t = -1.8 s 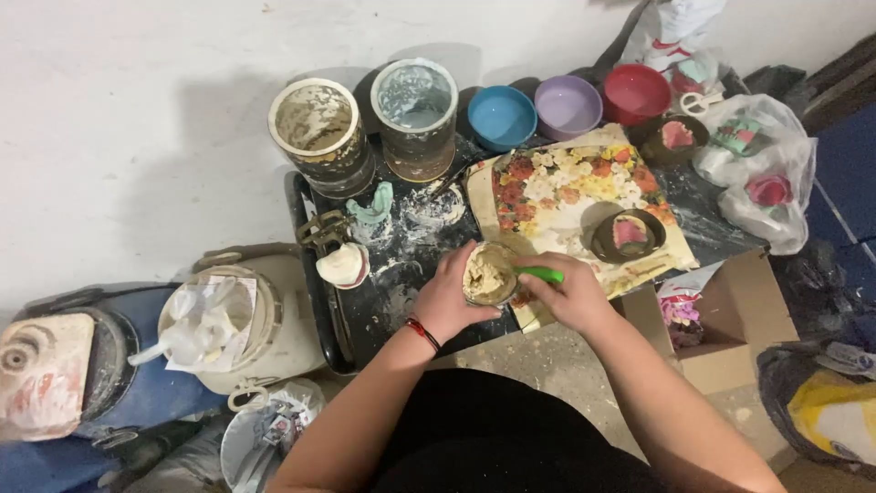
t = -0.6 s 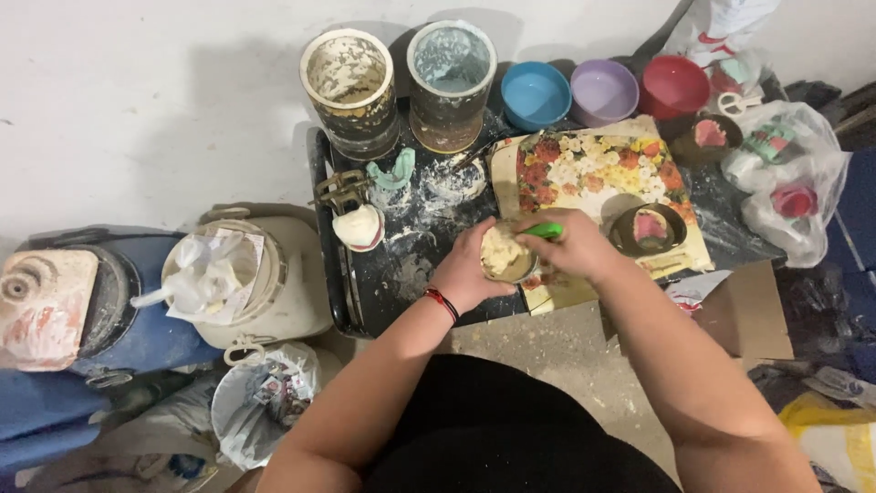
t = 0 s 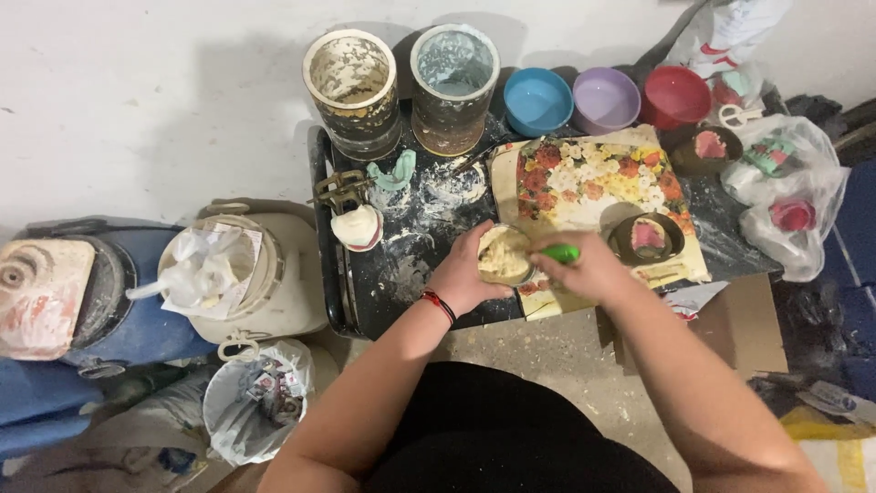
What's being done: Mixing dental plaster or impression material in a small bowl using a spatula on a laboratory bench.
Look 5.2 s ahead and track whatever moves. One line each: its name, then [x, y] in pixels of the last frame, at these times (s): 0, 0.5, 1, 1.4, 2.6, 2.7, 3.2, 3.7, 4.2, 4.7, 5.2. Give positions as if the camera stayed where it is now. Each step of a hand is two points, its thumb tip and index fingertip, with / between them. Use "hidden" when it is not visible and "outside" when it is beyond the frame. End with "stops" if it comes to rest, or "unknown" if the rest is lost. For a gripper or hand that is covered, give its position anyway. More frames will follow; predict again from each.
small mixing bowl: [505, 256] [505, 257] [524, 286] [526, 266] [572, 253] [580, 260] [590, 263] [600, 266] [608, 259] [607, 255] [613, 263]
green spatula: [553, 253] [551, 237] [526, 274] [517, 225] hidden hidden hidden hidden hidden hidden hidden
left hand: [515, 292]/[490, 224] [506, 299]/[481, 216] [479, 255]/[524, 232] [509, 233]/[524, 220] [548, 227]/[554, 218] [551, 232]/[563, 226] [560, 236]/[574, 228] [575, 238]/[589, 231] [583, 231]/[590, 225] [583, 228]/[592, 224] [589, 233]/[603, 230]
right hand: [530, 268]/[530, 261] [533, 235]/[536, 229] [556, 282]/[544, 278] [555, 221]/[548, 217] [620, 257]/[627, 270] [643, 242]/[651, 257] [663, 276]/[661, 294] [662, 258]/[678, 263] [667, 260]/[671, 281] [690, 267]/[682, 291] [681, 263]/[690, 258]

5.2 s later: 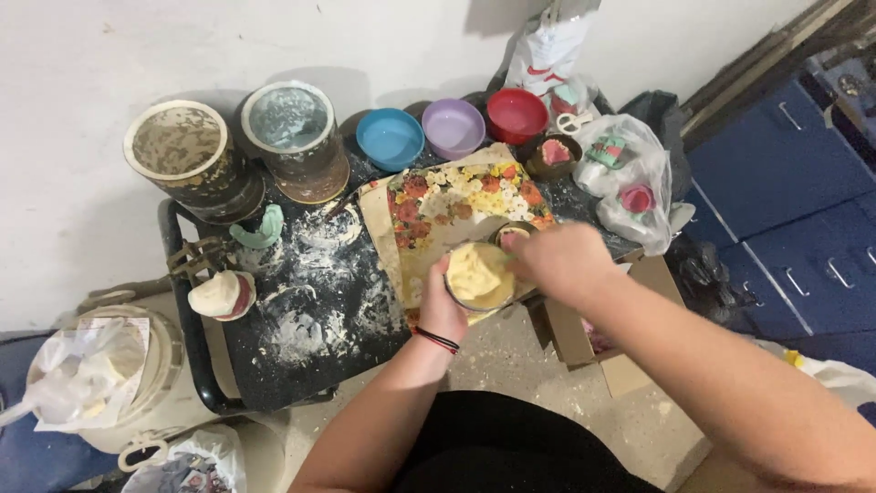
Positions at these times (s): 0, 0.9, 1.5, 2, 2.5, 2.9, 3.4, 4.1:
small mixing bowl: [479, 277] [483, 278] [484, 280] [493, 281] [496, 281] [501, 274] [480, 276] [527, 291]
green spatula: hidden hidden hidden [520, 268] [547, 282] [543, 280] [565, 285] [522, 264]
left hand: [448, 254]/[467, 247] [451, 254]/[469, 245] [456, 256]/[473, 249] [459, 253]/[480, 251] [457, 249]/[484, 247] [468, 245]/[488, 241] [444, 243]/[469, 242] [500, 278]/[511, 251]
right hand: [521, 266]/[530, 260] [531, 277]/[545, 293] [527, 293]/[537, 305] [533, 271]/[546, 274] [574, 293]/[555, 279] [567, 289]/[565, 284] [589, 290]/[591, 306] [538, 259]/[547, 253]

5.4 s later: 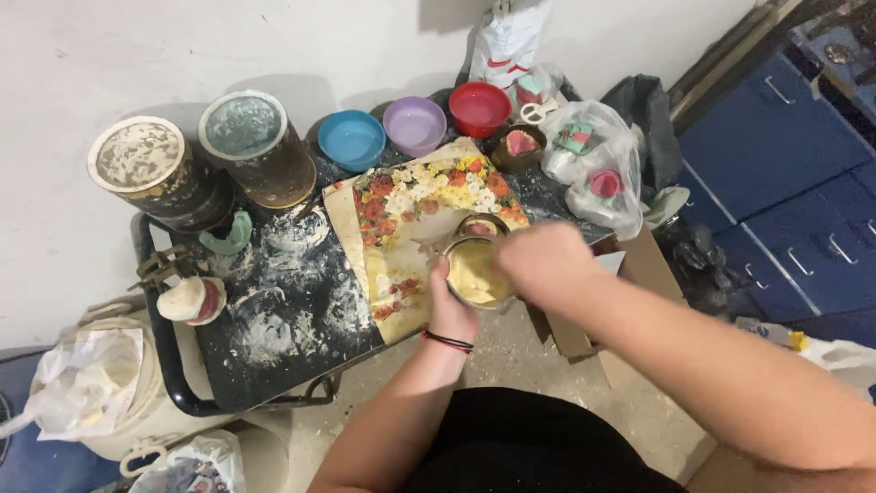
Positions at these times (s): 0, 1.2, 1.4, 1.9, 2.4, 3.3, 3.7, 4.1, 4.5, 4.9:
small mixing bowl: [479, 273] [459, 269] [435, 258] [435, 256] [451, 244] [468, 237] [455, 233] [442, 229] [452, 229] [413, 234]
green spatula: hidden hidden hidden [465, 245] [487, 240] [487, 210] [469, 209] [474, 251] [504, 218] [512, 233]
left hand: [445, 255]/[461, 241] [419, 256]/[443, 246] [400, 244]/[414, 237] [388, 233]/[430, 225] [411, 223]/[438, 214] [446, 222]/[439, 207] [427, 223]/[420, 207] [406, 220]/[403, 201] [410, 222]/[430, 210] [369, 230]/[391, 220]
right hand: [508, 262]/[520, 276] [493, 241]/[502, 255] [464, 251]/[466, 270] [479, 251]/[464, 238] [504, 241]/[501, 245] [514, 214]/[525, 213] [483, 206]/[496, 209] [484, 252]/[490, 256] [518, 219]/[516, 234] [520, 240]/[522, 228]

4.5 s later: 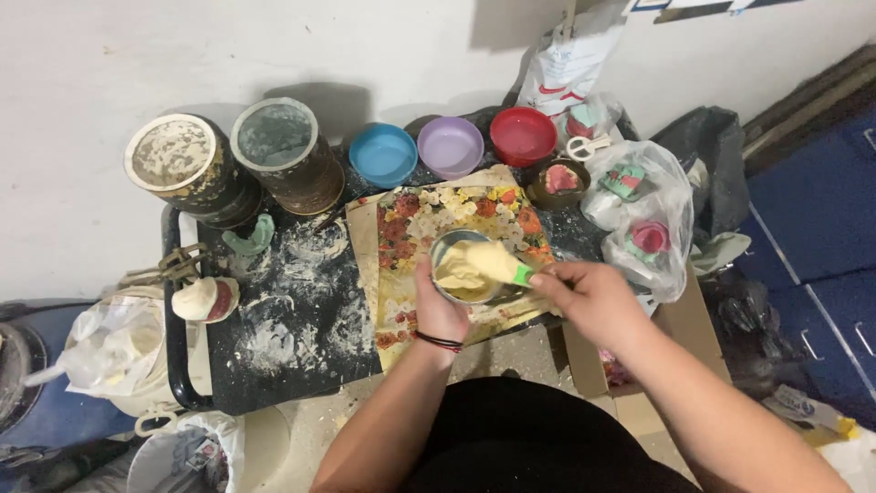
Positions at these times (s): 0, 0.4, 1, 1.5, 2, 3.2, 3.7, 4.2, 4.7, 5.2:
small mixing bowl: [467, 267] [426, 266] [475, 268] [469, 258] [427, 262] [463, 261] [449, 250] [419, 260] [432, 261] [478, 263]
green spatula: [520, 274] [531, 281] [504, 257] [493, 289] [531, 280] [496, 269] [506, 290] [531, 271] [533, 268] [512, 261]
left hand: [423, 256]/[448, 242] [380, 257]/[407, 246] [450, 249]/[449, 229] [428, 251]/[442, 233] [381, 257]/[404, 246] [453, 251]/[441, 225] [403, 245]/[418, 225] [369, 255]/[386, 232] [397, 250]/[400, 230] [441, 238]/[464, 228]
right hand: [535, 278]/[531, 292] [538, 290]/[543, 277] [519, 262]/[512, 252] [504, 297]/[505, 306] [544, 292]/[543, 281] [506, 285]/[499, 272] [518, 293]/[505, 300] [556, 277]/[535, 266] [555, 277]/[538, 266] [528, 273]/[518, 255]

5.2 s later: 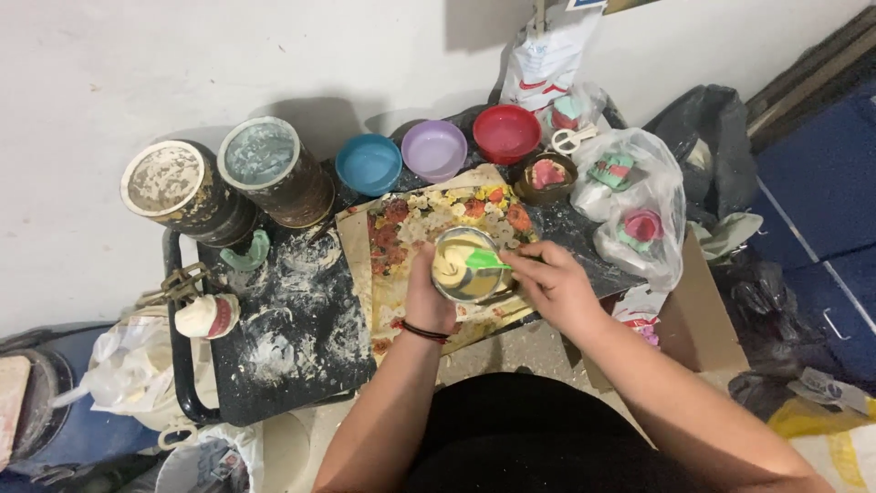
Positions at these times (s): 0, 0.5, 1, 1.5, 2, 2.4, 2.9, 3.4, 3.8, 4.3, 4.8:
small mixing bowl: [467, 266] [459, 269] [486, 285] [492, 277] [478, 253] [472, 251] [465, 247] [466, 243] [470, 246] [444, 240] [410, 258]
green spatula: [498, 262] [500, 277] [486, 241] [481, 251] [497, 241] [472, 277] [467, 272] [478, 260] [508, 223] [478, 286] [520, 269]
left hand: [428, 244]/[451, 232] [427, 240]/[449, 235] [474, 256]/[475, 244] [462, 242]/[478, 223] [448, 247]/[461, 201] [439, 234]/[453, 208] [441, 232]/[444, 206] [445, 231]/[447, 203] [455, 239]/[454, 209] [406, 239]/[420, 212] [367, 247]/[379, 233]
right hand: [515, 273]/[503, 255] [524, 282]/[518, 293] [504, 241]/[500, 233] [515, 245]/[496, 240] [537, 267]/[518, 243] [510, 303]/[506, 301] [501, 301]/[494, 291] [513, 279]/[505, 270] [537, 243]/[528, 219] [497, 295]/[483, 300] [548, 276]/[532, 259]

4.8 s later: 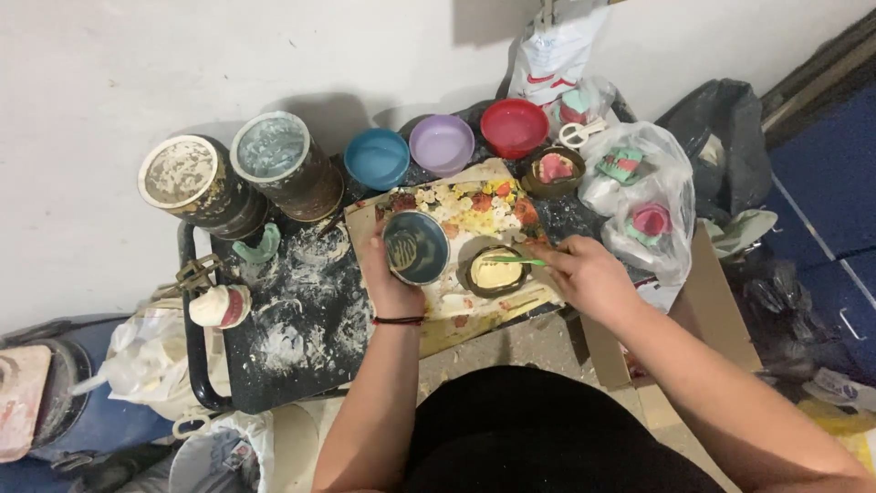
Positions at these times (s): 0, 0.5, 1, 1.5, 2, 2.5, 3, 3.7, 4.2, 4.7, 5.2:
small mixing bowl: [415, 248] [434, 256] [452, 264] [424, 269] [372, 297] [326, 301] stops
green spatula: [523, 260] [518, 258] [478, 308] [517, 269] [440, 290] [352, 253] [310, 299] stops
left hand: [372, 236]/[385, 223] [397, 239]/[418, 232] [441, 267]/[433, 232] [395, 260]/[397, 240] [329, 291]/[362, 279] [300, 317]/[301, 302] [356, 350]/[361, 365] [472, 279]/[459, 281] [471, 267]/[460, 266] stops
right hand: [551, 267]/[535, 250] [549, 267]/[528, 256] [498, 325]/[490, 322] [536, 286]/[529, 270] [468, 301]/[447, 290] [363, 283]/[367, 280] [421, 269]/[416, 253] [519, 266]/[526, 263] [524, 270]/[526, 273] [526, 261]/[528, 266] [526, 259]/[528, 266]

